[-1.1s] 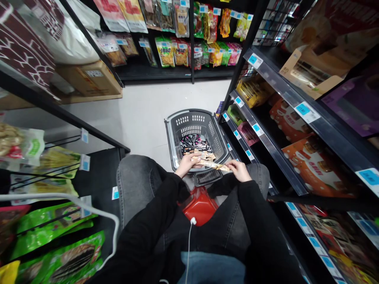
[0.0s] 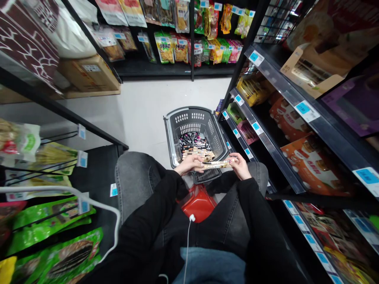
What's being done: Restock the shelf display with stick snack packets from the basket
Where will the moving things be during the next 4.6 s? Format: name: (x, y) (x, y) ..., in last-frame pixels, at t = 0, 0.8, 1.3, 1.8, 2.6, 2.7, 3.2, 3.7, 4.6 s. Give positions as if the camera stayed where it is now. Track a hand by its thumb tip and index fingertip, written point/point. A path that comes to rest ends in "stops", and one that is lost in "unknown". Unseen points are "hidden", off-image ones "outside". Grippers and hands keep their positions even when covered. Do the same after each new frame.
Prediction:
beige stick snack packet: (215, 165) (213, 174) (221, 169) hidden hidden hidden hidden hidden hidden
beige stick snack packet: hidden hidden hidden hidden hidden hidden (220, 144) (213, 161) (210, 165)
left hand: (205, 167)/(203, 163) (213, 179)/(215, 176) (208, 181)/(213, 176) (193, 159)/(191, 159) (198, 167)/(199, 165) (199, 167)/(200, 165) (203, 155)/(208, 154) (207, 161)/(206, 153) (206, 160)/(203, 162)
right hand: (229, 162)/(230, 156) (220, 161)/(221, 161) (235, 153)/(231, 156) (234, 137)/(234, 137) (304, 69)/(311, 72) (318, 61)/(324, 62) (232, 151)/(231, 150) (226, 165)/(226, 160) (221, 165)/(221, 167)

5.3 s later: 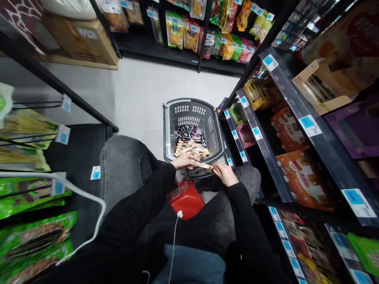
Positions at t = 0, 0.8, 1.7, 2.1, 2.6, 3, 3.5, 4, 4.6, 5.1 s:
beige stick snack packet: (203, 166) (203, 165) (207, 163) (207, 162) (206, 169) (200, 176) (211, 163) (206, 174) (213, 169) (217, 170)
left hand: (200, 165)/(200, 162) (205, 163)/(204, 164) (205, 159)/(198, 164) (205, 161)/(202, 162) (208, 166)/(205, 170) (209, 175)/(206, 174) (208, 168)/(204, 168) (209, 177)/(212, 173) (207, 183)/(211, 176) (207, 182)/(216, 174)
right hand: (214, 168)/(211, 169) (209, 167)/(206, 166) (214, 162)/(215, 159) (215, 162)/(215, 162) (215, 165)/(216, 165) (218, 163)/(218, 159) (223, 156)/(222, 157) (218, 159)/(218, 160) (219, 158)/(222, 158) (228, 155)/(230, 156)

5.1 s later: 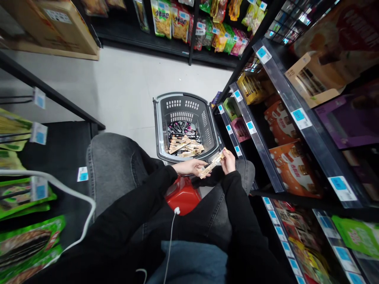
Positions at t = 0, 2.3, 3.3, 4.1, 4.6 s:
left hand: (203, 178)/(212, 169) (186, 162)/(187, 160) (195, 150)/(194, 148) (197, 153)/(196, 152) (196, 150)/(193, 149)
right hand: (223, 150)/(225, 151) (329, 62)/(329, 69) (215, 158)/(215, 157) (220, 155)/(219, 153) (215, 158)/(214, 158)

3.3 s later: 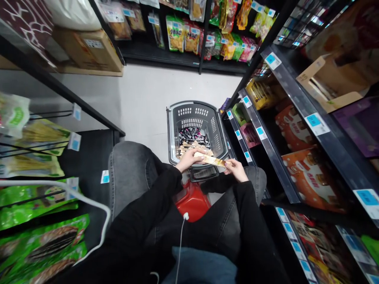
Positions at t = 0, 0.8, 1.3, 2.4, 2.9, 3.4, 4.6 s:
beige stick snack packet: (211, 160) (215, 160) (213, 160) (206, 155) (197, 150) (196, 152) (198, 147)
left hand: (205, 156)/(204, 154) (207, 159)/(206, 157) (206, 156)/(203, 155) (202, 150)/(204, 149) (200, 149)/(203, 149) (208, 162)/(206, 157) (210, 160)/(207, 157)
right hand: (225, 164)/(224, 163) (229, 161)/(228, 159) (225, 164)/(224, 164) (218, 161)/(215, 155) (208, 162)/(208, 159) (209, 162)/(206, 162) (209, 163)/(208, 159)

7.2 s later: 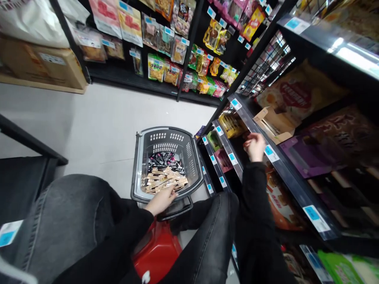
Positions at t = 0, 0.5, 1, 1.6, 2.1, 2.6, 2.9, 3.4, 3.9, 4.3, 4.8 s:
beige stick snack packet: hidden hidden hidden (194, 185) (194, 187) (196, 191) (191, 204) (180, 189) (172, 189) stops
left hand: (176, 194)/(178, 191) (174, 197)/(176, 196) (179, 196)/(181, 195) (185, 199)/(187, 191) (184, 197)/(188, 193) (187, 204)/(188, 200) (190, 214)/(189, 208) (182, 190)/(180, 191) (173, 184)/(173, 185) (170, 182)/(171, 181) (161, 177)/(162, 177)
right hand: (243, 147)/(239, 141) (269, 129)/(272, 131) unknown

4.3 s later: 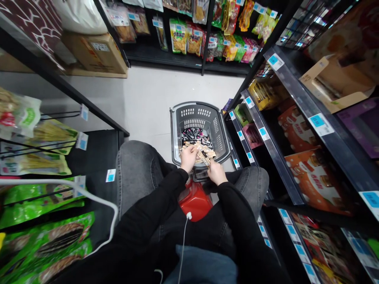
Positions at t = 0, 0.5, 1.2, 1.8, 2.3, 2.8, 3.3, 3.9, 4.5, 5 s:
beige stick snack packet: (203, 155) (200, 155) (214, 162) (207, 176) (218, 171) (216, 168) (216, 163) (218, 163) (205, 169) (218, 164)
left hand: (199, 148)/(200, 148) (191, 144)/(192, 144) (207, 163)/(206, 156) (213, 176)/(215, 171) (213, 182)/(219, 177) (214, 171)/(220, 177) (213, 169)/(210, 169) (213, 169)/(210, 169) (215, 167)/(212, 167) (216, 171)/(212, 173)
right hand: (212, 170)/(209, 165) (210, 168)/(206, 162) (224, 161)/(225, 159) (220, 157)/(217, 161) (234, 152)/(229, 157) (235, 153)/(230, 156) (227, 157)/(226, 154) (231, 154)/(231, 158) (215, 159)/(216, 160) (230, 154)/(230, 154)

